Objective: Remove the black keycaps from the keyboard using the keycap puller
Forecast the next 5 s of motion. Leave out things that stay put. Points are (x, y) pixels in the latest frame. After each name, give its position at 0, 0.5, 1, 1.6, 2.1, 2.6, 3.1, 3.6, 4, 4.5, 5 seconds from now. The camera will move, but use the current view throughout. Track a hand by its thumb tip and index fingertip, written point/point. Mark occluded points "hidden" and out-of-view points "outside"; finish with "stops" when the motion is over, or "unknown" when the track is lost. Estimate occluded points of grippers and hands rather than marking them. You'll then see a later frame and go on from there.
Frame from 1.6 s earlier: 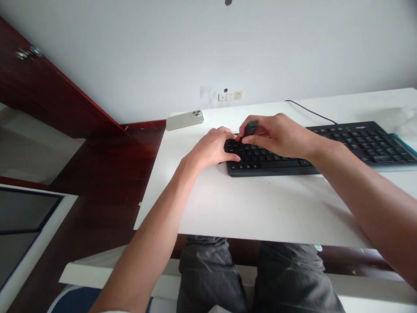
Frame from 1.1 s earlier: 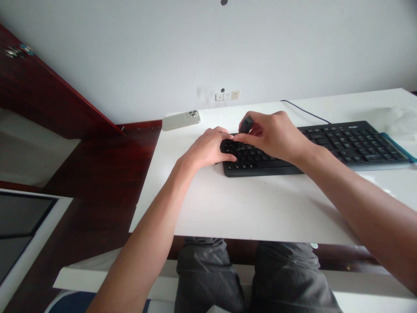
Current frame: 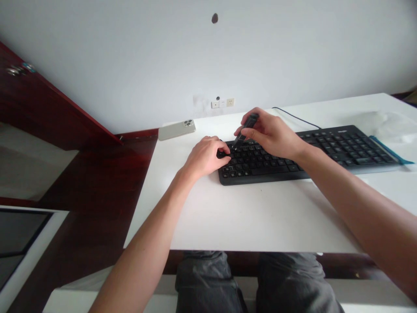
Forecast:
dark gray keycap puller: (246, 129) (243, 129) (235, 134) (237, 132) (237, 133) (238, 131) (254, 116) (241, 130) (238, 136) (240, 140) (241, 141)
left hand: (227, 158)/(228, 156) (229, 156)/(227, 151) (230, 156)/(227, 155) (230, 157)/(227, 156) (230, 156)/(226, 154) (221, 150)/(228, 152) (221, 152)/(232, 149) (236, 139)/(235, 130) (245, 138)/(242, 128) (253, 143)/(250, 132) (255, 146)/(249, 135)
right hand: (239, 132)/(243, 126) (236, 137)/(237, 130) (234, 142)/(230, 136) (233, 142)/(234, 139) (229, 140)/(235, 138) (230, 140)/(236, 138) (242, 121)/(248, 120) (242, 119)/(250, 130) (235, 124)/(235, 137) (233, 126)/(233, 141) (230, 126)/(232, 142)

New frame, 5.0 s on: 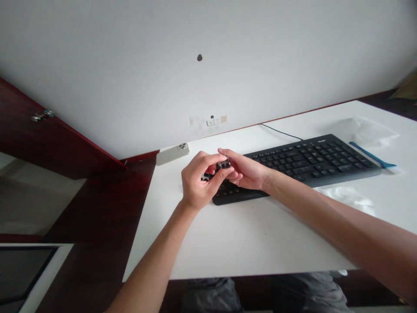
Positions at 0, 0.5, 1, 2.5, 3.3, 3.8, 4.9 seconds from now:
dark gray keycap puller: (224, 164) (224, 158) (226, 147) (237, 141) (230, 147) (226, 150) (228, 151)
left hand: (233, 170)/(227, 161) (226, 164)/(224, 155) (214, 155)/(213, 153) (221, 169)/(223, 168) (195, 176)/(196, 176) (194, 168)/(196, 163) (196, 182)/(198, 183)
right hand: (216, 150)/(219, 165) (221, 146)/(227, 158) (229, 138)/(231, 147) (231, 139)/(234, 142) (224, 151)/(229, 153) (221, 155)/(227, 157) (221, 153)/(225, 154)

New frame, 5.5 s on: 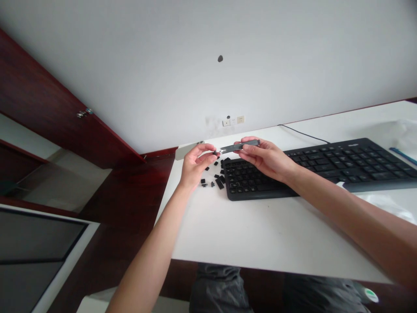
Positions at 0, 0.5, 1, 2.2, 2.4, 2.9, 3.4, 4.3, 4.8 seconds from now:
right hand: (243, 147)/(243, 142) (241, 152)/(244, 145) (240, 158)/(244, 149) (239, 153)/(243, 148) stops

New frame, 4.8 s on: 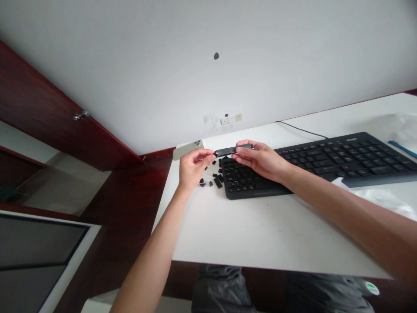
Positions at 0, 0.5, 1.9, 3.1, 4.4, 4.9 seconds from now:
dark gray keycap puller: (234, 150) (235, 150) (242, 144) (232, 150) (242, 147) (238, 149)
left hand: (217, 155)/(213, 154) (216, 158)/(214, 157) (223, 169)/(223, 170) (220, 168)/(222, 169) (213, 168)/(213, 166) (214, 167)/(215, 165)
right hand: (237, 150)/(239, 146) (238, 149)/(239, 146) (238, 141)/(242, 142) (226, 158)/(237, 157) (236, 147)/(244, 147) (231, 155)/(240, 154)

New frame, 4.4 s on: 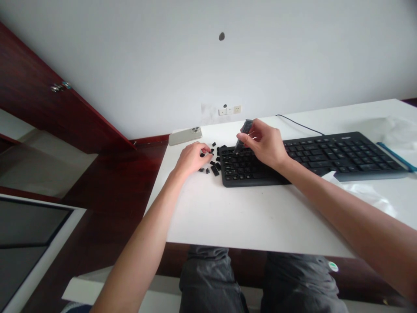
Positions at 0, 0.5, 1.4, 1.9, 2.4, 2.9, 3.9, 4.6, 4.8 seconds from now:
dark gray keycap puller: (243, 136) (239, 137) (245, 136) (238, 139) (239, 141) (238, 142) (244, 140) (239, 139) (235, 139)
left hand: (210, 156)/(210, 153) (212, 155)/(213, 153) (227, 143)/(234, 143) (228, 150)/(234, 150) (224, 150)/(235, 152) (219, 150)/(235, 146) (233, 151)/(236, 151) (222, 150)/(233, 151) (223, 150)/(230, 153)
right hand: (237, 135)/(245, 136) (232, 143)/(241, 142) (237, 139)/(244, 139) (231, 146)/(238, 146) (238, 155)/(237, 150) (239, 157)/(234, 151) (235, 145)/(231, 136) (229, 145)/(232, 142) (227, 147)/(229, 144)

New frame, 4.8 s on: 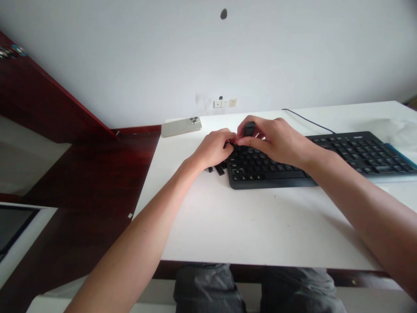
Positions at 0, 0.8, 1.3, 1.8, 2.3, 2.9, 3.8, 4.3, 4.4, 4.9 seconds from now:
dark gray keycap puller: (248, 132) (256, 137) (264, 134) (264, 128) (263, 131) (249, 141) (258, 136) stops
left hand: (228, 145)/(236, 148) (230, 147)/(244, 147) (226, 148)/(243, 144) (231, 151)/(245, 142) (232, 151)/(243, 147) (233, 150)/(240, 151) (235, 151)/(243, 150) (235, 151)/(242, 150) (235, 151)/(242, 150) (240, 152)/(243, 152)
right hand: (238, 142)/(239, 138) (244, 148)/(245, 143) (251, 142)/(253, 139) (263, 121)/(264, 123) (251, 137)/(254, 134) (241, 149)/(242, 147) (250, 146)/(246, 146) (248, 150)/(246, 149) stops

